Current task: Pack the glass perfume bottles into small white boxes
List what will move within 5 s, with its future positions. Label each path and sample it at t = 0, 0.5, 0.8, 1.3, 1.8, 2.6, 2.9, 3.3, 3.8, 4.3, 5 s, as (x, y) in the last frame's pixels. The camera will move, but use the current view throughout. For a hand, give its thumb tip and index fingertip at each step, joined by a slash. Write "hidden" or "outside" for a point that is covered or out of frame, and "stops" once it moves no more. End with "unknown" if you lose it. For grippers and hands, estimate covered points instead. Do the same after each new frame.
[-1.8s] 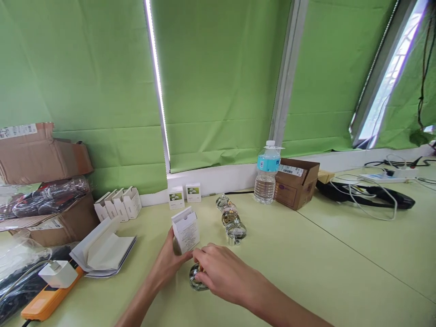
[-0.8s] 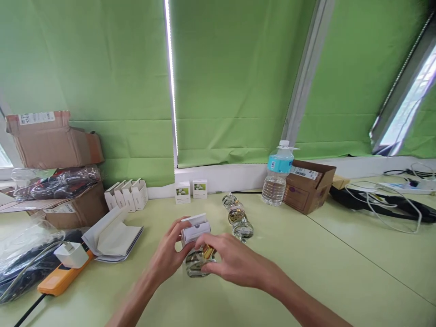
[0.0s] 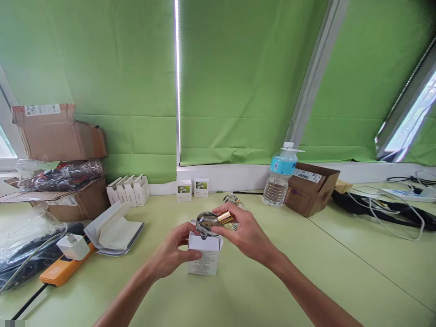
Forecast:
round glass perfume bottle with gold cap: (210, 223) (209, 226) (207, 231) (206, 233) (202, 235) (206, 236) hidden hidden hidden hidden hidden
left hand: (203, 256)/(201, 240) (203, 253)/(197, 248) (203, 253)/(190, 247) (203, 250)/(194, 239) (201, 250)/(194, 238) (201, 251)/(202, 239) (201, 252)/(202, 244) (201, 251)/(201, 247) (201, 250)/(204, 249) (201, 248)/(201, 249) (202, 249)/(200, 248)
right hand: (214, 226)/(213, 216) (214, 230)/(213, 219) (213, 238)/(211, 227) (214, 239)/(210, 230) (210, 235)/(198, 222) (204, 235)/(197, 234) (204, 235)/(198, 242) (203, 236)/(203, 244) (203, 241)/(199, 250) (201, 248)/(196, 255) (200, 248)/(195, 251)

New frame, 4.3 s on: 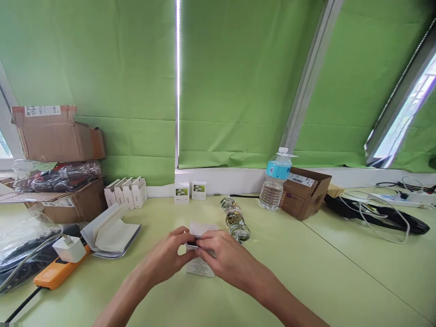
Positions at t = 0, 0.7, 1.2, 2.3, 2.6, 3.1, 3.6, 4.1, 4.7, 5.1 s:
left hand: (199, 250)/(198, 251) (199, 250)/(198, 250) (198, 250)/(201, 238) (198, 238)/(201, 240) (197, 235)/(194, 234) (196, 239)/(201, 236) (199, 244)/(205, 238) (199, 243)/(206, 244) (203, 250)/(199, 227) (203, 248)/(202, 240)
right hand: (198, 249)/(194, 256) (198, 249)/(193, 252) (205, 243)/(197, 243) (213, 237)/(210, 247) (215, 236)/(212, 234) (207, 239)/(203, 242) (207, 244)/(203, 245) (208, 246)/(208, 251) (194, 277)/(198, 235) (196, 274)/(193, 240)

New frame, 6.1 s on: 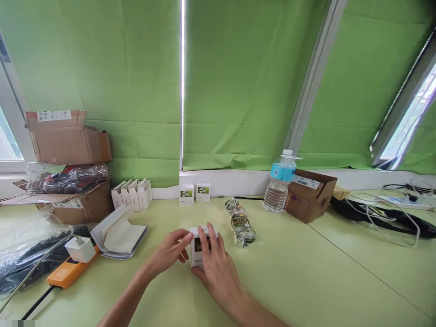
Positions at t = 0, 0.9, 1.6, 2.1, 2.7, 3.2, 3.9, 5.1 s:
small white perfume box with gold picture: (202, 248) (203, 202) (201, 195) stops
left hand: (194, 236)/(196, 244) (185, 236)/(183, 243) (184, 232)/(183, 241) (184, 231)/(183, 241) (185, 231)/(183, 241) (184, 231)/(182, 241) (181, 234)/(182, 240) (175, 231)/(178, 234)
right hand: (200, 265)/(198, 229) (204, 209)/(201, 192) (199, 201)/(199, 186) (187, 197)/(198, 185) (186, 200)/(189, 185) (181, 200)/(186, 185) (159, 210)/(162, 202) (149, 200)/(151, 195)

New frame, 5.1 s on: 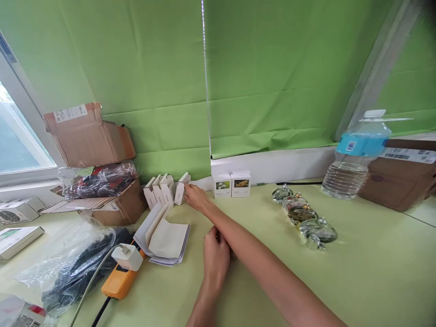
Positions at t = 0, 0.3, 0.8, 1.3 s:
small white perfume box with open flap: (182, 190) (185, 192) (198, 197) (214, 207)
left hand: (228, 234)/(232, 238) (229, 237)/(233, 242) (226, 229)/(227, 232) (220, 228)/(214, 225)
right hand: (184, 197)/(185, 191) (190, 200)/(191, 194) (205, 202)/(204, 201) (228, 208)/(222, 207)

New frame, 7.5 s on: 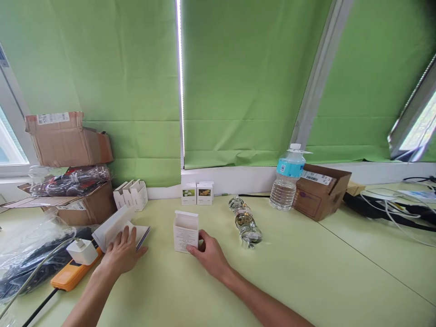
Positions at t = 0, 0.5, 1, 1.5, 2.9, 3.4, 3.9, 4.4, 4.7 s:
small white perfume box with open flap: (186, 234) (185, 235) (183, 234) (186, 235) (191, 233) (196, 224) stops
white cardboard box insert: (135, 234) (130, 236) (125, 236) (122, 238) (136, 209) (148, 215) (168, 241) (187, 241) (198, 240)
left hand: (144, 246)/(134, 228) (143, 240)/(141, 239) (143, 243)/(138, 247) (141, 243)/(137, 243) (147, 223)/(141, 231) (162, 227)/(154, 239) (195, 259)/(197, 261) (185, 232)/(188, 219) (187, 219)/(168, 193)
right hand: (190, 249)/(193, 244) (190, 248)/(193, 243) (190, 248)/(191, 241) (190, 247)/(191, 239) (196, 245)/(196, 238) (197, 254)/(196, 264) (197, 243)/(192, 248) (210, 231)/(201, 229) (214, 230)/(202, 221)

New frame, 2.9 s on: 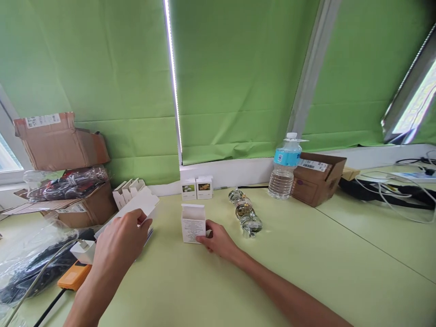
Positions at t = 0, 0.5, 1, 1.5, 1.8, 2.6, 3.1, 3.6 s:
small white perfume box with open flap: (193, 226) (197, 217) stops
white cardboard box insert: (136, 207) (148, 211) (170, 235) (189, 234) (199, 232) (203, 246) (201, 250) (205, 239)
left hand: (149, 220)/(144, 228) (164, 222)/(157, 234) (198, 250)/(201, 252) (186, 224)/(189, 211) (188, 212)/(167, 189) (196, 246)/(198, 237) (197, 244)/(198, 238) (176, 212)/(161, 199)
right hand: (199, 238)/(198, 231) (200, 246)/(200, 255) (199, 235)/(195, 240) (211, 223)/(202, 221) (215, 221)/(202, 214) (212, 245)/(209, 238) (208, 255)/(208, 248) (213, 243)/(216, 241)

